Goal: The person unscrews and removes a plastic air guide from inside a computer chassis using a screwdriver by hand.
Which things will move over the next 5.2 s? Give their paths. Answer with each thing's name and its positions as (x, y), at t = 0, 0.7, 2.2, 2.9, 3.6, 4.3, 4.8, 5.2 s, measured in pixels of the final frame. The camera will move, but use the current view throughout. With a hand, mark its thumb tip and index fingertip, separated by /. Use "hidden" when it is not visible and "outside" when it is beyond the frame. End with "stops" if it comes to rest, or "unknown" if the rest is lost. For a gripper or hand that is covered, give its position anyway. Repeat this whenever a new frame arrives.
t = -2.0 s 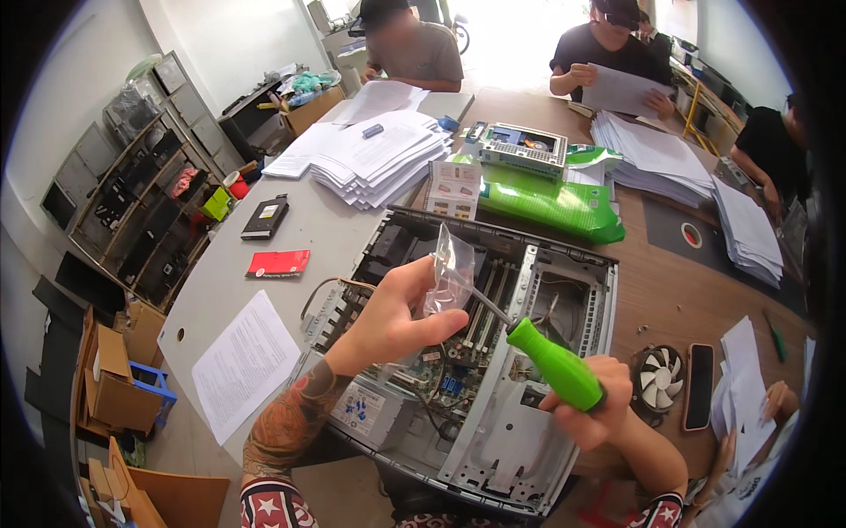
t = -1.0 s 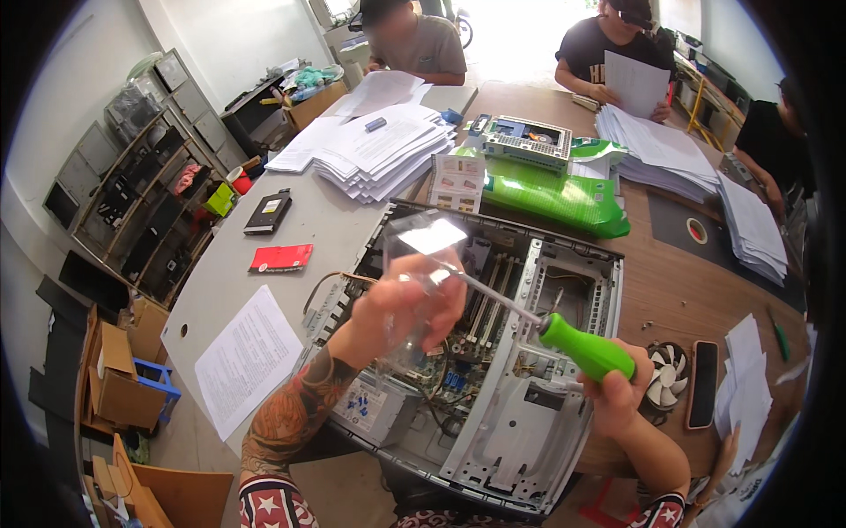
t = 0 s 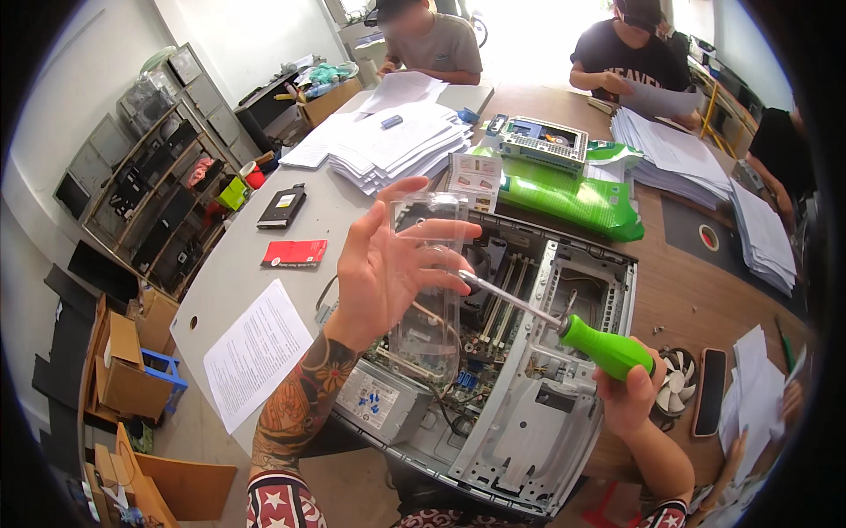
green-handled screwdriver: (582, 335) (558, 370) (544, 383) (544, 381) (543, 381) (541, 379) (548, 368) (547, 364)
clear plastic blister cover: (427, 288) (433, 298) (468, 287) (473, 279) (468, 284) (466, 294) (458, 314) (461, 310)
left hand: (376, 197)/(428, 181) (417, 222)/(436, 203) (474, 255)/(480, 242) (483, 265)/(483, 248) (483, 269)/(485, 251) (484, 266)/(481, 244) (462, 249)/(458, 240) (467, 256)/(468, 238)
right hand: (641, 368)/(599, 359) (623, 363)/(596, 371) (589, 382)/(594, 377) (589, 382)/(594, 376) (584, 384)/(593, 377) (573, 386)/(585, 377) (549, 389)/(570, 382) (545, 386)/(568, 379)

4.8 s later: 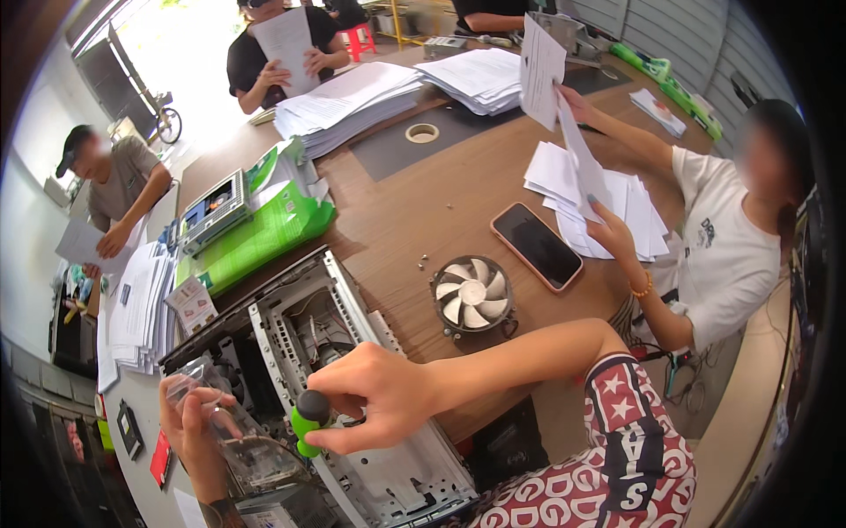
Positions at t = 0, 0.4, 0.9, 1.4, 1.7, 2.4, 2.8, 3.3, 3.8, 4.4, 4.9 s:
green-handled screwdriver: (305, 425) (299, 424) (301, 423) (302, 425) (302, 428) (327, 430) (324, 428) (325, 431) (333, 434) (293, 365) (296, 355)
clear plastic blister cover: (238, 429) (238, 423) (251, 425) (257, 430) (252, 439) (253, 424) (251, 422) (247, 421) (246, 416) (224, 421) (221, 421)
left hand: (185, 392)/(190, 378) (194, 392)/(196, 367) (234, 403)/(221, 377) (254, 422)/(240, 396) (251, 428)/(239, 410) (253, 409)/(248, 399) (248, 408)/(244, 396) (237, 407)/(238, 385) (241, 401)/(240, 386) (188, 387)/(207, 380) (173, 383)/(207, 374)
right hand: (322, 439)/(341, 413) (314, 442)/(335, 412) (317, 440)/(341, 413) (318, 438)/(340, 412) (319, 441)/(340, 412) (352, 418)/(352, 395) (353, 416)/(347, 394) (361, 420)/(348, 396) (368, 419)/(359, 396) (346, 366)/(342, 351) (352, 351)/(343, 348)

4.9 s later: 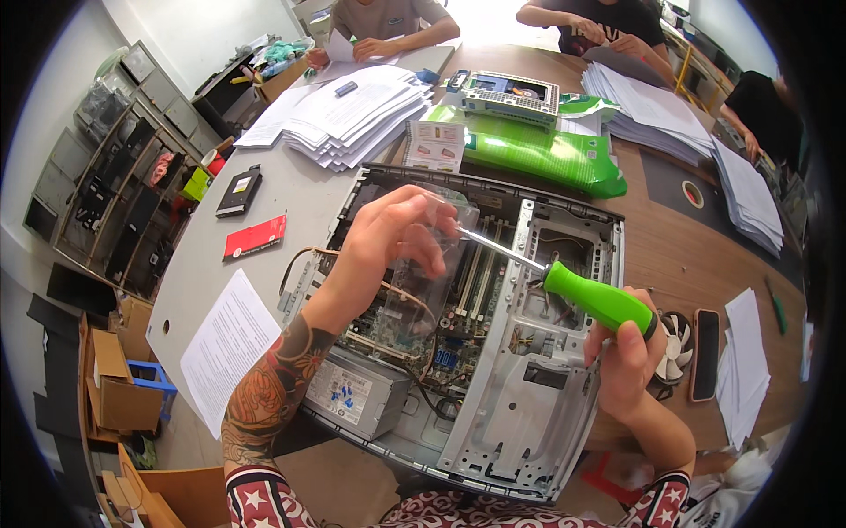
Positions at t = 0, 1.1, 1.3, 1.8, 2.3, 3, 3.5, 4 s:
green-handled screwdriver: (563, 281) (550, 280) (550, 273) (543, 283) stops
clear plastic blister cover: (423, 271) (463, 292) (474, 283) (490, 289) (489, 292) (493, 294) (489, 292) (496, 278)
left hand: (414, 198)/(447, 219) (452, 253)/(479, 236) (463, 278)/(489, 236) (484, 304)/(510, 257) (483, 305)/(513, 269) (488, 305)/(522, 275) (484, 298)/(512, 271) (479, 293)/(512, 260)
right hand: (625, 323)/(602, 310) (601, 329)/(595, 296) (593, 331)/(588, 295) (558, 332)/(574, 295) (556, 321)/(580, 288) (550, 338)/(573, 303) (548, 332)/(572, 298) (549, 329)/(575, 295)

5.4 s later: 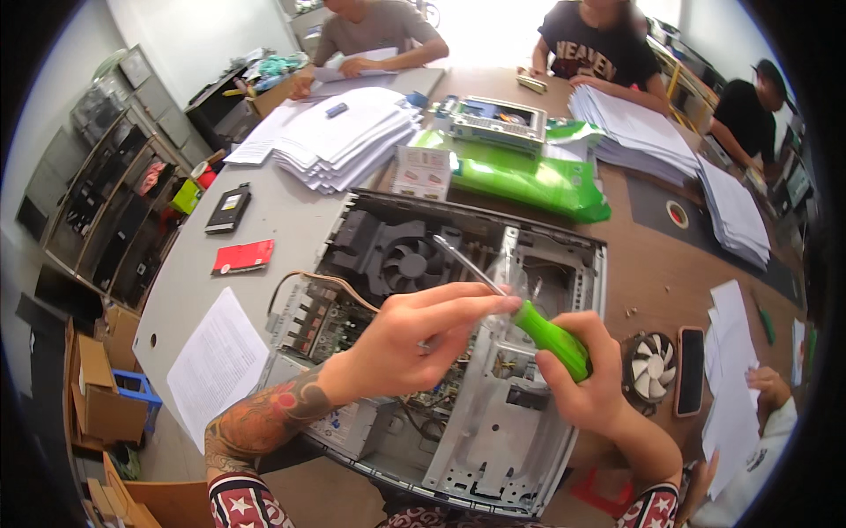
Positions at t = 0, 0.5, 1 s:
green-handled screwdriver: (530, 319) (562, 339) (573, 339)
clear plastic blister cover: (492, 310) (510, 313) (520, 312)
left hand: (465, 322)/(508, 302) (474, 341)/(532, 329) (477, 352)/(546, 340)
right hand: (533, 361)/(551, 332) (547, 369)/(561, 337) (557, 362)/(563, 332)

